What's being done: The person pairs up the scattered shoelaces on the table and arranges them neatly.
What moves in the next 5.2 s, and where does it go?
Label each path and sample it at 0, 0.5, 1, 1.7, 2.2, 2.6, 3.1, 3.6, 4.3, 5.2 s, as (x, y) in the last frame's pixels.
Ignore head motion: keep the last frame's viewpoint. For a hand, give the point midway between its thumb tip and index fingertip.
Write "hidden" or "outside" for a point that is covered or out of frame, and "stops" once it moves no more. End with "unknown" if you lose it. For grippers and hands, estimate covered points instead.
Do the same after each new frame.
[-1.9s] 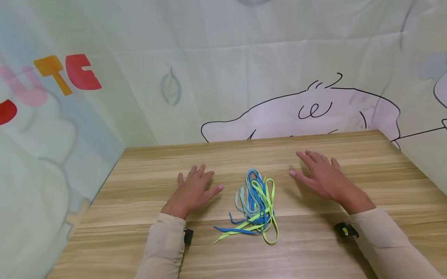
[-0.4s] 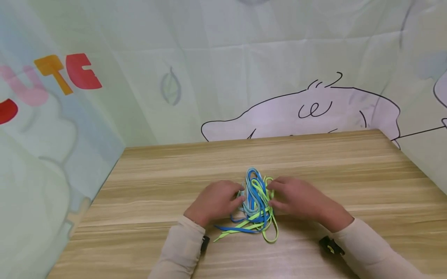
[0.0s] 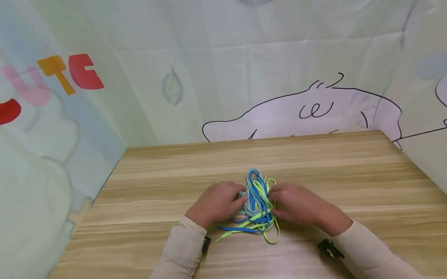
neon green shoelace: (262, 192) (259, 199) (260, 198) (259, 189) (255, 180) (254, 178) (254, 169) (256, 164) (260, 161) (259, 155)
neon green shoelace: (274, 219) (274, 226) (270, 227) stops
bunch of blue shoelaces: (254, 203) (253, 208) (253, 210) (245, 201) stops
left hand: (237, 194) (239, 196) (246, 191) (247, 195) (236, 183) (231, 182) (222, 177) (214, 173) (215, 173) (197, 163)
right hand: (263, 208) (264, 212) (259, 210) (259, 197) (267, 182) (276, 176) (290, 167) (297, 159) (307, 152) (311, 149)

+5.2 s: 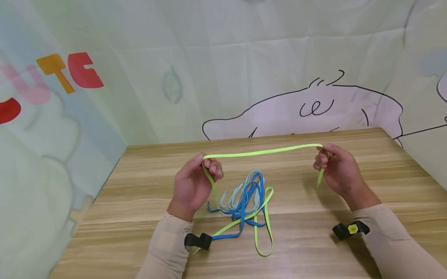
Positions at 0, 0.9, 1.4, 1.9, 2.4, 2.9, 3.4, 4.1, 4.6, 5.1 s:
neon green shoelace: (260, 153) (258, 152) (257, 151) (258, 151) (257, 153) (256, 154) (256, 163) (255, 159) stops
left hand: (197, 162) (190, 157) (184, 156) (180, 157) (176, 158) (177, 158) (173, 158) (175, 157) stops
right hand: (312, 147) (316, 148) (317, 147) (320, 146) (319, 146) (319, 146) (323, 146) (320, 143) (319, 142) (316, 143)

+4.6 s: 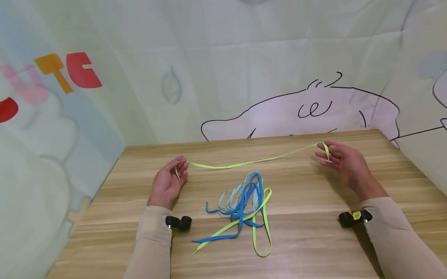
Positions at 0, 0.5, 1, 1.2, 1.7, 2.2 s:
right hand: (317, 143) (314, 144) (317, 145) (319, 145) (324, 145) (331, 144)

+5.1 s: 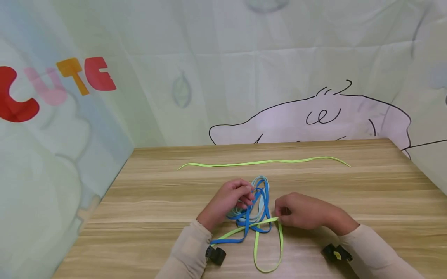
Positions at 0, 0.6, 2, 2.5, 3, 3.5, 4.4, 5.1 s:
neon green shoelace: (281, 239) (281, 237) (285, 218) (286, 213) (293, 199) (293, 177) (288, 170) (281, 166)
left hand: (244, 187) (249, 193) (256, 215) (250, 196) (234, 178) (223, 173) (213, 169) (206, 167)
right hand: (269, 218) (267, 207) (278, 177) (278, 176) (280, 173) (283, 172) (289, 168) (296, 164)

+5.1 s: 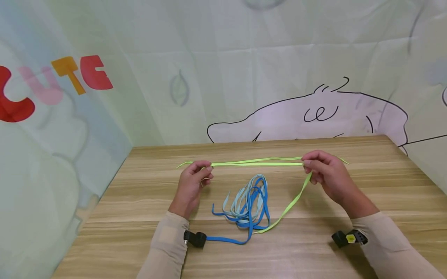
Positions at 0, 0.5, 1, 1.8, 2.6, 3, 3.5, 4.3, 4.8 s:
neon green shoelace: (279, 164) (276, 163) (271, 161) (268, 158) (268, 159) (266, 160) (265, 160) (261, 170) (261, 167)
left hand: (204, 166) (200, 164) (197, 164) (193, 162) (189, 163) stops
right hand: (294, 161) (297, 159) (302, 156) (315, 152) (328, 148) (328, 149) (331, 149) (318, 153) (319, 150)

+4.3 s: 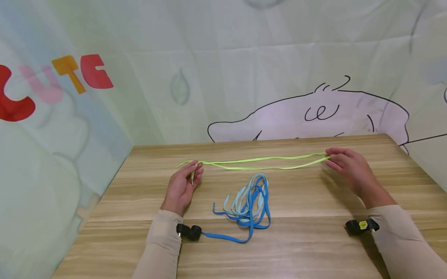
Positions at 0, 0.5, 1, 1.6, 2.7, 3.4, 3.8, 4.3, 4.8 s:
left hand: (188, 163) (186, 162) (186, 163) (178, 163) (169, 161) (166, 161) (175, 161) (204, 165) (226, 175)
right hand: (319, 152) (320, 149) (321, 152) (322, 152) (329, 149) (338, 149) (335, 152) (317, 155) (298, 161)

